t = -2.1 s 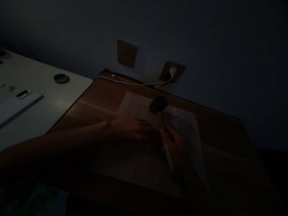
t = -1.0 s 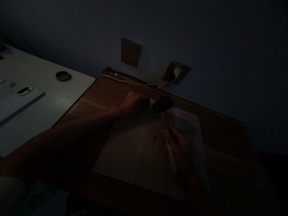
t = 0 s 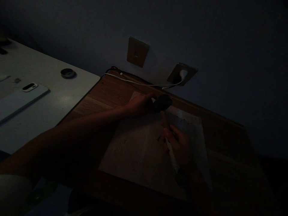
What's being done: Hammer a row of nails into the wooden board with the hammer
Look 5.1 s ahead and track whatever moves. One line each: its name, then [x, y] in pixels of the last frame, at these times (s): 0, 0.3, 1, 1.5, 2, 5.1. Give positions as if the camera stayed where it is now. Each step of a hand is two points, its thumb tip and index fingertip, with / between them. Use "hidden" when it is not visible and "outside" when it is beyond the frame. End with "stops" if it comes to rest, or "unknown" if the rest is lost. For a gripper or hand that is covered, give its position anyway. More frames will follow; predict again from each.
black-headed mallet with pale handle: [167, 130] [185, 133] [180, 139] [172, 136] [162, 125] [162, 148]
small metal nail: [159, 138] [155, 124] [149, 101] [148, 104] [147, 99] [132, 106]
left hand: [150, 107]/[157, 99] [159, 129]/[162, 131] [145, 104]/[148, 104] [144, 106]/[148, 107] [144, 106]/[150, 99] unknown
right hand: [164, 128]/[161, 132] [181, 131]/[176, 131] [177, 137]/[173, 143] [168, 133]/[166, 140] [157, 123]/[155, 128] unknown

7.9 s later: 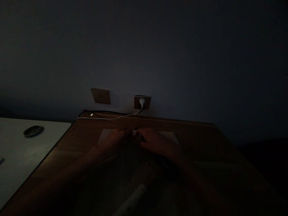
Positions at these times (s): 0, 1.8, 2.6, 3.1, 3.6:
square wooden board: [141, 171] [141, 171] [90, 185] [104, 177] [145, 184]
left hand: [131, 136]/[130, 138] outside/[84, 212] outside/[4, 191] [21, 201]/[27, 184] [81, 205]/[92, 190]

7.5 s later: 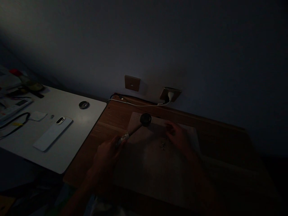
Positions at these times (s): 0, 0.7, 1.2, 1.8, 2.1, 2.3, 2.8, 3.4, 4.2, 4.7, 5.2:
black-headed mallet with pale handle: [132, 133] [129, 133] [130, 133] [131, 132] [132, 133] [131, 132] [138, 131] [130, 133] [128, 134] [130, 134] [142, 131]
left hand: [124, 141]/[122, 145] [122, 142]/[120, 147] [123, 142]/[119, 148] [124, 141]/[121, 146] [125, 141]/[122, 147] [124, 141]/[122, 147] [127, 140]/[125, 143] [122, 142]/[121, 146] [120, 144]/[119, 147] [121, 143]/[120, 148] [131, 142]/[129, 143]
right hand: [165, 131]/[162, 125] [159, 136]/[155, 132] [152, 127]/[147, 125] [150, 124]/[147, 126] [151, 125]/[146, 122] [148, 124]/[146, 120] [167, 133]/[166, 123] [164, 134]/[160, 126] [156, 127]/[148, 122] [153, 126]/[152, 120] [175, 133]/[171, 125]

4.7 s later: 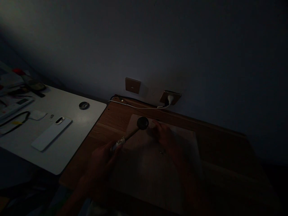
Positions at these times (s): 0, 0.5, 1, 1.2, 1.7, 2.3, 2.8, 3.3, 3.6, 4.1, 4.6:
black-headed mallet with pale handle: [129, 136] [141, 134] [134, 137] [130, 137] [128, 138] [128, 138] [129, 138] [136, 136] [147, 134] [141, 132] [135, 134]
left hand: [120, 146]/[118, 150] [129, 145]/[128, 146] [123, 147]/[121, 150] [120, 148]/[118, 152] [118, 148]/[117, 148] [119, 147]/[118, 150] [119, 148]/[118, 151] [126, 147]/[124, 149] [136, 143]/[133, 144] [133, 142]/[130, 143] [127, 143]/[125, 145]
right hand: [153, 129]/[151, 122] [174, 136]/[170, 128] [167, 146]/[159, 144] [168, 143]/[163, 141] [159, 131]/[156, 131] [160, 131]/[155, 133] [159, 130]/[153, 126] [157, 130]/[154, 123] [169, 134]/[167, 127] [172, 142]/[167, 136] [165, 133]/[160, 128]

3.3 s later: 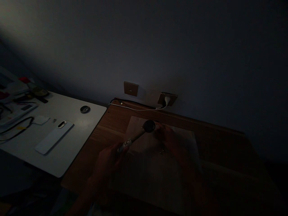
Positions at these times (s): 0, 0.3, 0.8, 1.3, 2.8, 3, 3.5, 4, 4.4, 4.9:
black-headed mallet with pale handle: [135, 137] [146, 135] [141, 133] [134, 135] [150, 134] [147, 135] [146, 135] [159, 138] [158, 135] [150, 136]
left hand: [125, 148]/[124, 150] [135, 144]/[133, 145] [132, 143]/[130, 144] [126, 145]/[125, 146] [140, 143]/[137, 146] [138, 144]/[135, 146] [137, 145]/[134, 147] [148, 146]/[145, 147] [148, 144]/[144, 146] [141, 145]/[138, 148]
right hand: [156, 131]/[153, 124] [168, 135]/[166, 128] [171, 143]/[166, 137] [164, 134]/[159, 129] [174, 138]/[168, 131] [171, 136]/[165, 130] [171, 137]/[164, 130] [175, 137]/[175, 132] [168, 151]/[163, 147] [180, 140]/[176, 134]

